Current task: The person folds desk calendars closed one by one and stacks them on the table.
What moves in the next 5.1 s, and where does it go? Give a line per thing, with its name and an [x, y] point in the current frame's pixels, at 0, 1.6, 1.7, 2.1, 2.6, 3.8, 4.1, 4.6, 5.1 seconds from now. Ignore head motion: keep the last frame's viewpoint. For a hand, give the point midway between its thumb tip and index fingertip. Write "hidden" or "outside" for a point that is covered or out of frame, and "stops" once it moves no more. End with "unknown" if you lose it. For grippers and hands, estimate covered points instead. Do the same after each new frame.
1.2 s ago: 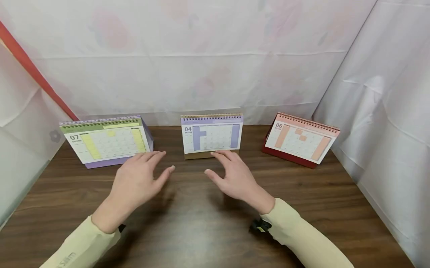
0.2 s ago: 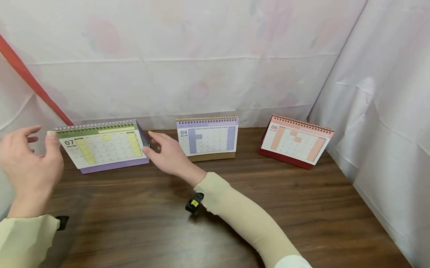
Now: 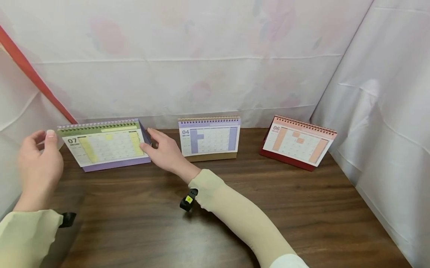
purple desk calendar: [105, 146] [106, 149] [106, 148] [106, 147] [105, 145] [103, 145] [106, 148] [101, 149] [98, 152]
left hand: [38, 131] [52, 131] unknown
right hand: [136, 135] [131, 127] [131, 127] [130, 123] [127, 121] [123, 128] [125, 129] [125, 136] [127, 143]

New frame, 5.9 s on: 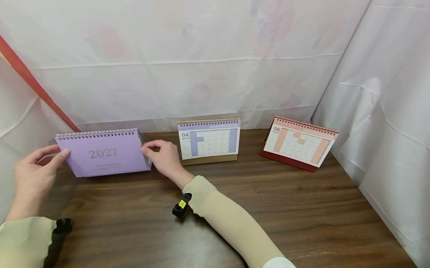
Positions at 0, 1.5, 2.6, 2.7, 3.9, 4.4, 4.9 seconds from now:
purple desk calendar: [104, 153] [101, 149] [159, 166] [168, 167] [206, 180] stops
left hand: [59, 150] [52, 145] [112, 162] [122, 161] [166, 177] [166, 185] [165, 191]
right hand: [135, 149] [135, 140] [193, 157] [201, 158] [235, 175] [235, 179] [233, 189]

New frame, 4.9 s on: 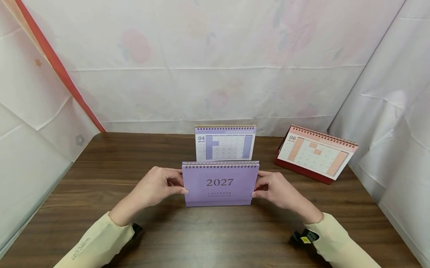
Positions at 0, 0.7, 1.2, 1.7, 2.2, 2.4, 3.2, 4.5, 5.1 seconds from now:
purple desk calendar: [220, 184] [221, 182] [220, 180] [220, 181] [220, 191] [221, 196] [220, 207] stops
left hand: [180, 191] [179, 188] [180, 177] [179, 171] [182, 178] [183, 181] [185, 191] [192, 220] [192, 224]
right hand: [246, 195] [249, 194] [250, 185] [250, 178] [248, 184] [248, 187] [244, 195] [238, 223] [237, 232]

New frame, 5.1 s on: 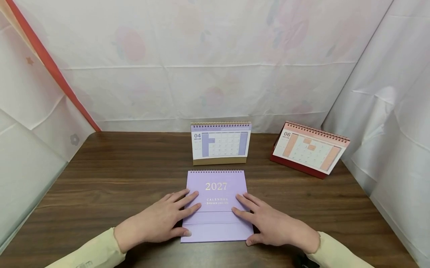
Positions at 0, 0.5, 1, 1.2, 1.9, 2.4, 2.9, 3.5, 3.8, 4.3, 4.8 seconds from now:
purple desk calendar: [217, 204] [217, 204] [217, 204] [217, 204] [218, 205] [219, 205] [219, 206] [200, 210] [186, 212] [157, 207] [135, 207]
left hand: [190, 220] [189, 218] [187, 210] [188, 209] [179, 190] [182, 191] [181, 191] [163, 192] [150, 191] [123, 183] [105, 180]
right hand: [233, 227] [235, 216] [237, 214] [237, 214] [239, 213] [243, 199] [242, 197] [227, 197] [215, 199] [186, 194] [163, 197]

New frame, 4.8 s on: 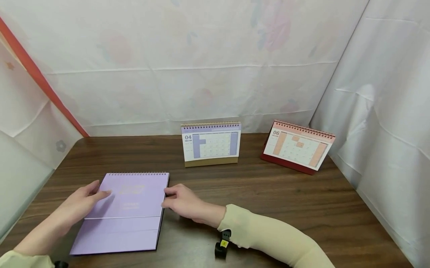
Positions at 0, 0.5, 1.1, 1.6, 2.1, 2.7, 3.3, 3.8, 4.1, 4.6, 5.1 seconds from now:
left hand: [96, 185] [99, 184] [144, 159] [169, 132] [178, 130] [181, 132] [179, 130] [179, 128] [177, 125] stops
right hand: [155, 199] [157, 198] [179, 166] [234, 126] [236, 126] [234, 129] [235, 129] [237, 126] [237, 124] stops

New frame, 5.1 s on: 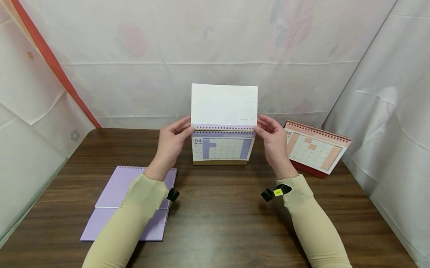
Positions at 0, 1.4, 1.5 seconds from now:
right hand: [251, 121] [253, 129] [253, 129]

